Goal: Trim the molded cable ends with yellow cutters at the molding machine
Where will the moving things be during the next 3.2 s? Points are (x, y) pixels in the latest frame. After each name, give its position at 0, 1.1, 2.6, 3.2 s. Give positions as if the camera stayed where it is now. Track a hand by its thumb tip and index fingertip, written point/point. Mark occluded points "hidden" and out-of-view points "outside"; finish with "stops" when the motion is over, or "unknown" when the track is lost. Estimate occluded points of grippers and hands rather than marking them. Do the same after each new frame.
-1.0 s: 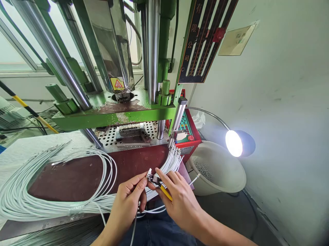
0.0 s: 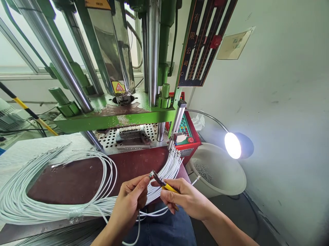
yellow-handled cutters: (163, 184) (172, 174) (170, 184) (170, 185)
white cable with molded end: (146, 182) (160, 189) (154, 185) (153, 184)
left hand: (151, 180)/(156, 182) (166, 191)/(166, 205) (162, 184)/(157, 198) (160, 182)/(156, 198)
right hand: (159, 193)/(162, 203) (165, 180)/(160, 176) (178, 186)/(167, 171) (172, 188)/(165, 174)

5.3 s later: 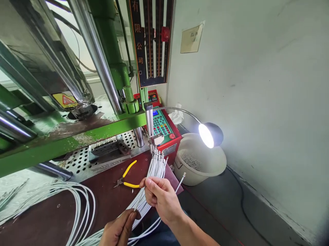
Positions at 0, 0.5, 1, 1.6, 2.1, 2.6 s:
white cable with molded end: (141, 195) (149, 181) (147, 177) (140, 191) stops
right hand: (147, 178)/(140, 191) (158, 163)/(155, 170) (161, 153)/(159, 161) (109, 146)/(106, 146) (104, 131)/(98, 131) (99, 146)/(99, 147)

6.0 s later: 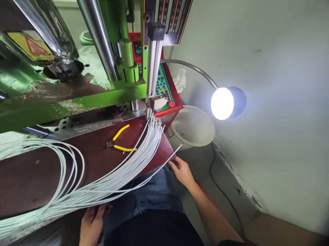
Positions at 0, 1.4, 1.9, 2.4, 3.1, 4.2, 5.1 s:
yellow-handled cutters: (119, 141) (119, 141) (119, 141) (119, 141) (119, 141) (120, 129) (136, 153)
white cable with molded end: (171, 158) hidden hidden (117, 179) (122, 155) (108, 179) (127, 188)
right hand: (169, 163)/(168, 159) (146, 148)/(145, 150) unknown

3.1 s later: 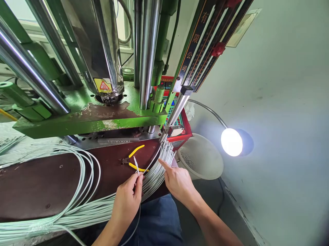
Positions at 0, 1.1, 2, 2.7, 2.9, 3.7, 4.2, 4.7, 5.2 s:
yellow-handled cutters: (133, 159) (143, 149) (157, 174) (150, 175) (151, 178) (147, 205) (148, 206) (150, 202) (150, 199)
white cable with molded end: (138, 174) (133, 190) (145, 198) (137, 196) (136, 196) (127, 195) (126, 193) (126, 191) (126, 195)
left hand: (142, 179)/(146, 181) (133, 200)/(142, 218) (151, 215)/(155, 216) (137, 211)/(144, 221) (135, 213)/(140, 231) (124, 210)/(132, 210) (122, 210)/(130, 206) (129, 209)/(133, 207) (133, 211)/(139, 216)
right hand: (165, 175)/(157, 162) (138, 151)/(135, 152) (146, 190)/(148, 186) (137, 187)/(141, 180) (141, 192)/(146, 174) (146, 214)/(142, 192) (143, 215)/(138, 202) (152, 205)/(144, 185) (153, 198)/(144, 182)

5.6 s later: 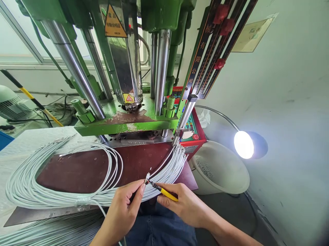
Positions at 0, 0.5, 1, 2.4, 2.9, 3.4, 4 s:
yellow-handled cutters: (163, 191) (163, 191) (161, 188) (160, 187) (161, 190) (161, 184) (160, 186)
left hand: (149, 188)/(151, 195) (149, 187)/(154, 191) (148, 188)/(154, 190) (149, 182)/(150, 194) (147, 183)/(141, 197) (149, 183)/(139, 199) (150, 179)/(141, 194)
right hand: (157, 201)/(150, 186) (156, 197)/(152, 191) (162, 190)/(157, 173) (157, 189)/(154, 175) (153, 197)/(152, 201) (164, 185)/(157, 168) (160, 190)/(160, 185)

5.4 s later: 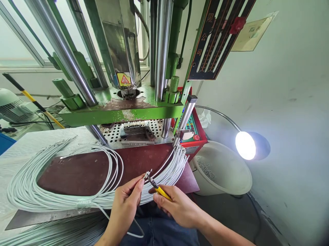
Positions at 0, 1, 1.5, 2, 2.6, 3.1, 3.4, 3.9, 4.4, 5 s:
yellow-handled cutters: (159, 189) (161, 188) (158, 184) (188, 177) (176, 187) (174, 182) (165, 197) (168, 204) (168, 204) (168, 180)
white cable with molded end: (143, 180) (145, 179) (146, 178) (154, 186) (160, 206) (154, 195) (148, 196) (147, 196) (147, 195) (150, 197)
left hand: (147, 179)/(150, 178) (149, 179)/(152, 183) (147, 181)/(150, 173) (158, 187)/(162, 191) (162, 205)/(163, 224) (159, 202)/(161, 201) (155, 200)/(157, 212) (151, 202)/(153, 217) (150, 202)/(152, 217) (157, 206)/(161, 202)
right hand: (152, 197)/(155, 206) (152, 194)/(153, 198) (158, 185)/(159, 166) (178, 181)/(174, 171) (168, 207)/(162, 197) (160, 192)/(159, 187) (156, 203)/(153, 187) (166, 211)/(158, 191) (167, 206)/(159, 197) (159, 196)/(158, 195)

